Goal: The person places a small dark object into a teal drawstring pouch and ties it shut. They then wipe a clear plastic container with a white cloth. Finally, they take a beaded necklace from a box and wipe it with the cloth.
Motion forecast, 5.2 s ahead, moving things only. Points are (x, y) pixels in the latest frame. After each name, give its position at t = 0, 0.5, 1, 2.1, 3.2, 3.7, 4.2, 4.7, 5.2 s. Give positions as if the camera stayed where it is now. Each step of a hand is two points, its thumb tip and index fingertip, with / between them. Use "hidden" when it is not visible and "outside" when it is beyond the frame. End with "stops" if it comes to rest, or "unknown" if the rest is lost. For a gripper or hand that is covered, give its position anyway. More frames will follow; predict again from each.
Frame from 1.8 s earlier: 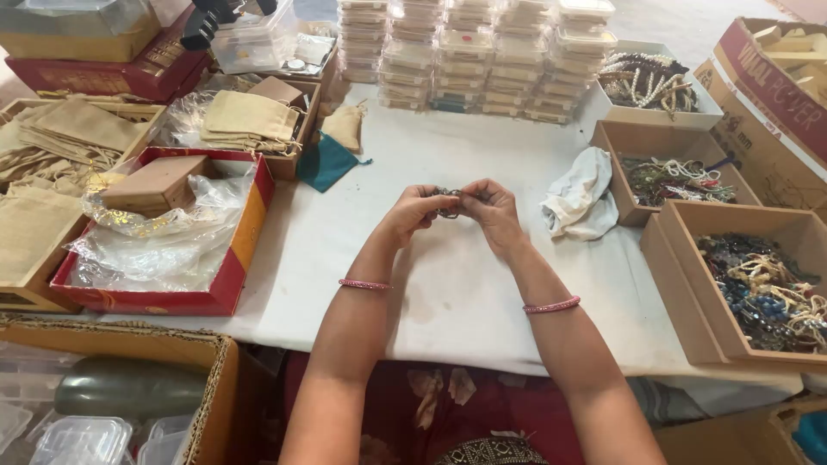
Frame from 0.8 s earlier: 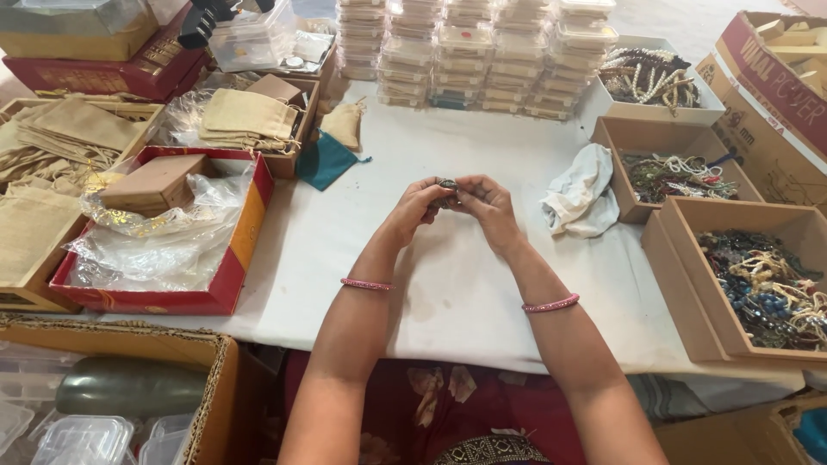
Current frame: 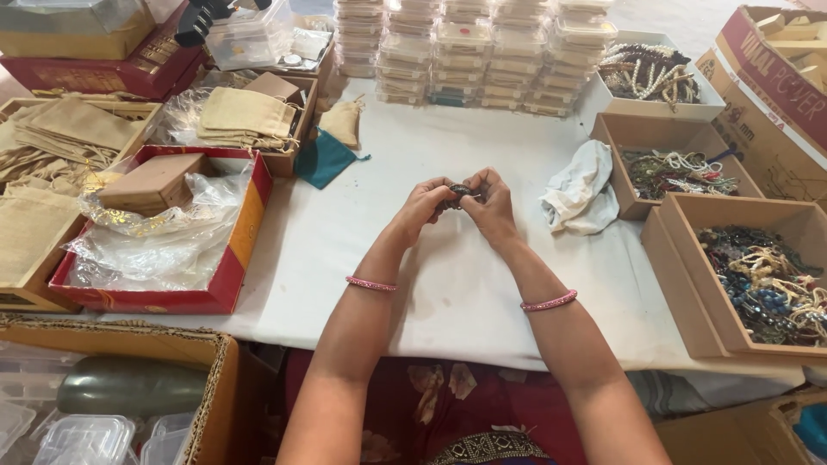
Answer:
small dark coiled necklace: (460, 194) (441, 188) (473, 205) (479, 196) (460, 192) (459, 192) (466, 197) (471, 199) (475, 202)
small clear zip bag: hidden hidden hidden hidden hidden (167, 215) (434, 205) (424, 195) (390, 207)
left hand: (451, 191)/(455, 196) (439, 189)/(439, 185) (466, 211)/(465, 211) (447, 193)/(446, 170) (130, 222)/(126, 230) (145, 196)/(147, 188) (398, 167)/(412, 163) (405, 187)/(399, 155) (446, 218)/(435, 211)
right hand: (463, 198)/(473, 186) (460, 191)/(448, 194) (485, 184)/(463, 193) (498, 177)/(478, 181) (473, 172)/(457, 180) (472, 169)/(456, 177) (479, 175)/(465, 180) (486, 176)/(468, 183) (490, 181)/(472, 187)

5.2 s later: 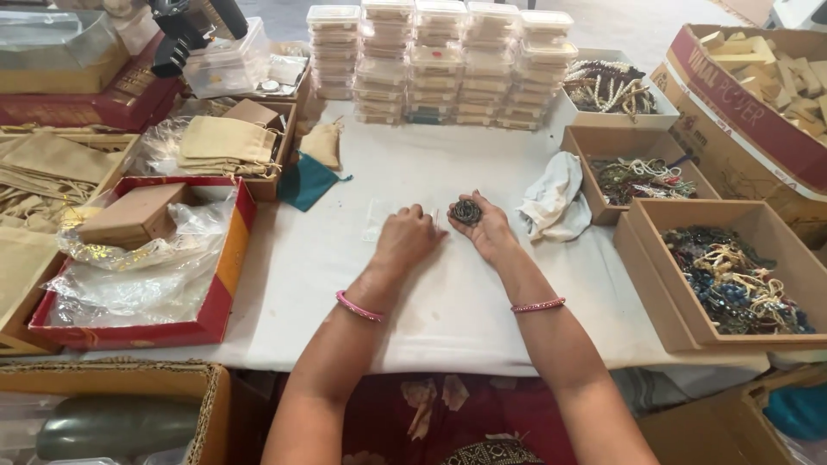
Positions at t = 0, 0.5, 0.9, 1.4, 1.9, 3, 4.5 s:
small dark coiled necklace: (465, 212) (461, 206) (448, 208) (441, 215) (440, 215) (434, 215) (438, 231)
small clear zip bag: (384, 222) (396, 204) (385, 202) (383, 202) (392, 199) (391, 202) (435, 211)
left hand: (439, 230)/(428, 223) (415, 218)/(419, 219) (418, 220)/(410, 220) (411, 210)/(412, 211) (422, 227)/(429, 205) (422, 219)/(427, 203) (429, 197)/(404, 166)
right hand: (478, 191)/(461, 198) (471, 186)/(454, 194) (467, 184)/(444, 190) (452, 193)/(434, 202) (454, 200)/(436, 203) (432, 220)/(437, 204) (449, 193)/(454, 190)

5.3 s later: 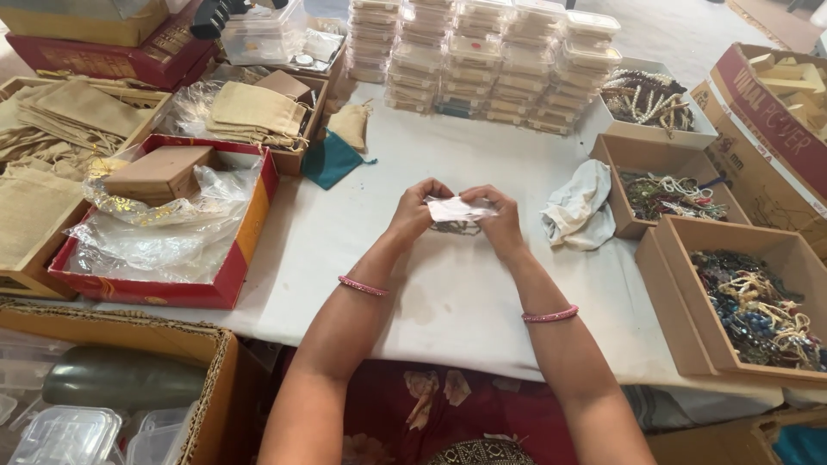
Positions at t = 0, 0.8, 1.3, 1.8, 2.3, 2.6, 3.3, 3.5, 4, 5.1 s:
small dark coiled necklace: (455, 225) (461, 202) (468, 211) (457, 210) (452, 237) (461, 245) (468, 229) (464, 222) (468, 223) hidden
small clear zip bag: (457, 214) (457, 196) (471, 209) (457, 209) (453, 237) (462, 246) (468, 230) (464, 223) (468, 224) (444, 214)
teal drawstring pouch: (331, 160) (328, 162) (410, 197) (398, 189) (416, 191) (428, 192) (456, 175) (462, 171) (468, 178) (433, 191)
left hand: (450, 205)/(451, 198) (361, 186)/(350, 172) (399, 192)/(407, 192) (423, 202)/(422, 193) (436, 206)/(438, 194) (447, 216)/(452, 206) (451, 213)/(458, 205) (451, 208)/(457, 192) (448, 205)/(454, 179) (436, 208)/(428, 185)
right hand: (471, 209)/(465, 196) (463, 205)/(464, 198) (481, 210)/(488, 193) (468, 206)/(468, 203) (450, 217)/(453, 213) (457, 221)/(460, 213) (467, 212)/(482, 188) (472, 204)/(475, 188) (474, 201)/(479, 186) (447, 222)/(449, 204)

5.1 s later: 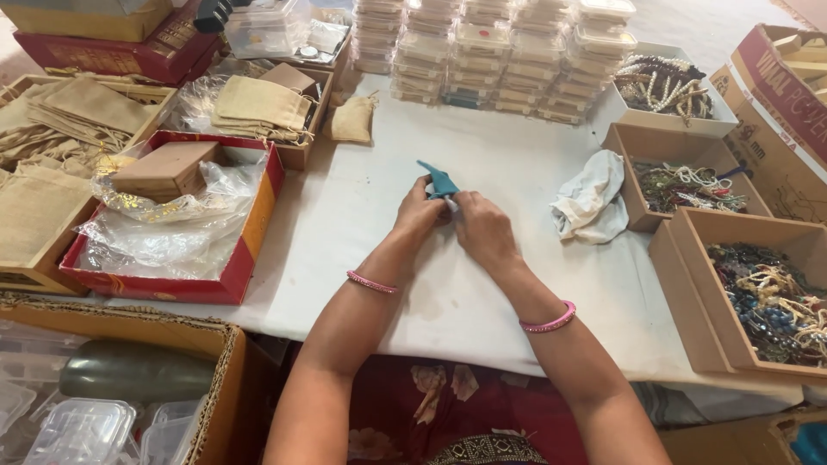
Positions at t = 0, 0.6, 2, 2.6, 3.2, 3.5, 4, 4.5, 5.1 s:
teal drawstring pouch: (439, 182) (448, 188) (461, 191) (463, 194) (462, 195) (463, 195) (462, 195) (465, 198) (466, 211)
left hand: (443, 200)/(435, 176) (455, 210)/(459, 198) (457, 215)/(458, 205) (460, 218)/(463, 203) (461, 222)/(460, 197) (452, 204)/(455, 193) (455, 213)/(457, 195) (463, 215)/(464, 196) (463, 215)/(468, 200)
right hand: (454, 214)/(456, 195) (463, 214)/(457, 205) (478, 212)/(476, 200) (482, 210)/(479, 197) (477, 212)/(475, 196) stops

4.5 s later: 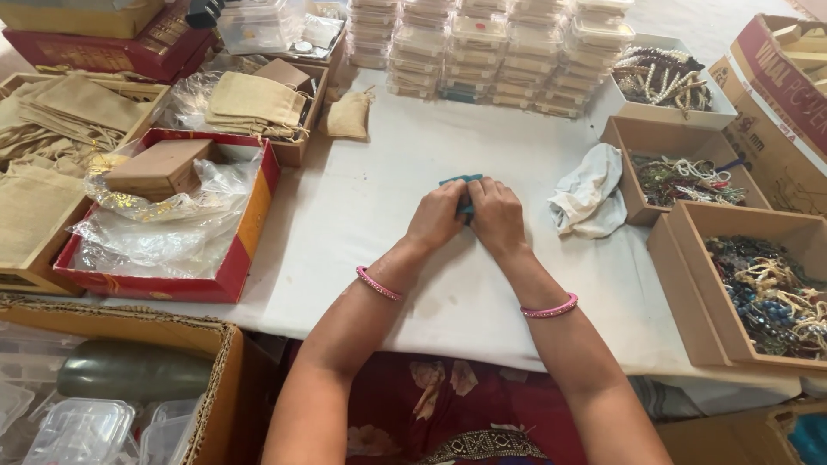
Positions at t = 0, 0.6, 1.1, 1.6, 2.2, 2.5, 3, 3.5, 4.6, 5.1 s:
left hand: (462, 212)/(463, 192) (462, 212)/(466, 196) (463, 214)/(465, 204) (463, 214)/(465, 202) (458, 219)/(460, 205) (466, 217)/(465, 205) (455, 176)/(450, 188) (449, 168)/(443, 173) (456, 185)/(453, 172) (455, 182)/(455, 172)
right hand: (476, 203)/(473, 188) (471, 206)/(470, 190) (473, 202)/(474, 190) (481, 200)/(479, 183) (483, 214)/(479, 200) (476, 208)/(470, 192) (471, 205)/(473, 194) (480, 183)/(476, 184) (473, 187)/(477, 185) (485, 188)/(480, 177)

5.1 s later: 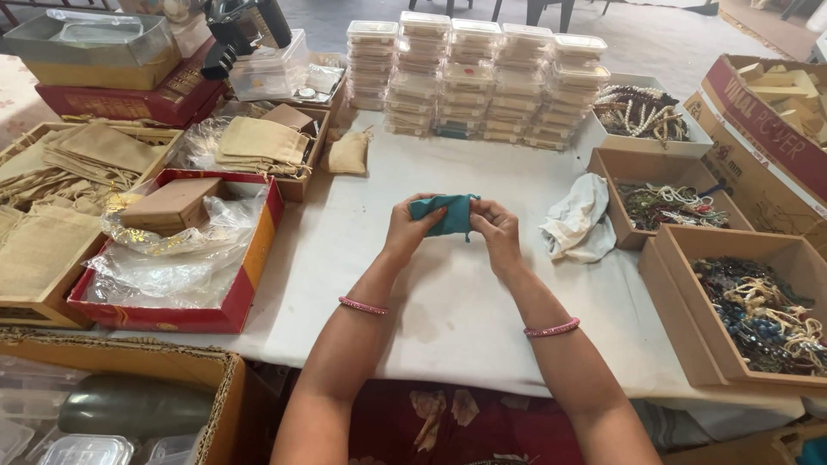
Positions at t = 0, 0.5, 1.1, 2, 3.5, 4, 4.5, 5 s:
teal drawstring pouch: (443, 214) (442, 216) (447, 220) (449, 214) (449, 221) (453, 223) stops

